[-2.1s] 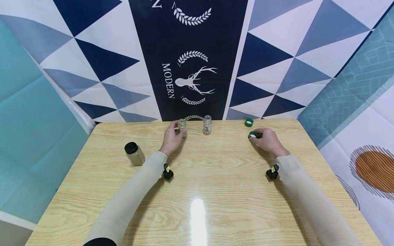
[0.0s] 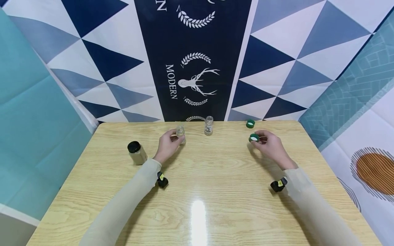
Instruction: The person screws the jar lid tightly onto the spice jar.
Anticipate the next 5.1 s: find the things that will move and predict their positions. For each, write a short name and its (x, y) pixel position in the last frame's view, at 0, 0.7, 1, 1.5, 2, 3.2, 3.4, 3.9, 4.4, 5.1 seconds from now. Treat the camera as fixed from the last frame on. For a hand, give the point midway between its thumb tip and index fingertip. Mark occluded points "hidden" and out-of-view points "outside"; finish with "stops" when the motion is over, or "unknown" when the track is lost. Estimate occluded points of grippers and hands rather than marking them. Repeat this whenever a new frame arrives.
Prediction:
clear glass spice jar: (181, 134) (179, 137) (179, 140) (178, 142) (177, 145) (173, 152) (171, 153) (169, 157) (170, 159) (175, 161)
green jar lid: (254, 138) (253, 141) (251, 142) (248, 144) (246, 145) (241, 148) (239, 149) (237, 151) (235, 152) (230, 153)
left hand: (189, 134) (188, 136) (187, 139) (186, 142) (186, 146) (181, 152) (180, 154) (179, 158) (180, 160) (184, 162)
right hand: (260, 138) (260, 141) (257, 142) (254, 143) (252, 145) (247, 148) (245, 149) (243, 151) (241, 152) (235, 153)

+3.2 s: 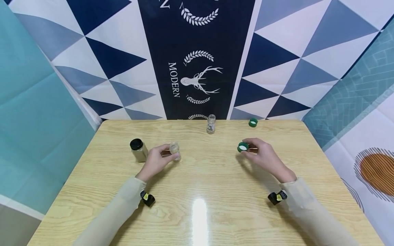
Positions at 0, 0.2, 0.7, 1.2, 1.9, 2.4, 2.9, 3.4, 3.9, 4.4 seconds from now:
clear glass spice jar: (175, 150) (173, 151) (172, 155) (172, 158) (177, 159) (183, 162) (188, 163) (190, 165) stops
green jar lid: (243, 147) (242, 148) (239, 150) (237, 151) (232, 152) (230, 153) (227, 154) (224, 158) (221, 159) (220, 159)
left hand: (183, 151) (182, 153) (181, 156) (182, 158) (186, 161) (192, 162) (196, 164) (200, 166) stops
right hand: (249, 147) (247, 149) (245, 150) (243, 151) (237, 152) (236, 153) (232, 155) (230, 158) (227, 161) (226, 160)

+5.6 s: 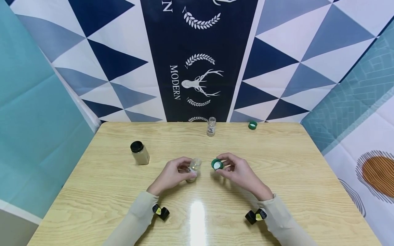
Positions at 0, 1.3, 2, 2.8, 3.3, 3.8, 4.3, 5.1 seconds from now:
green jar lid: (217, 165) (215, 166) (212, 168) (211, 168) stops
right hand: (223, 166) (221, 168) (218, 170) stops

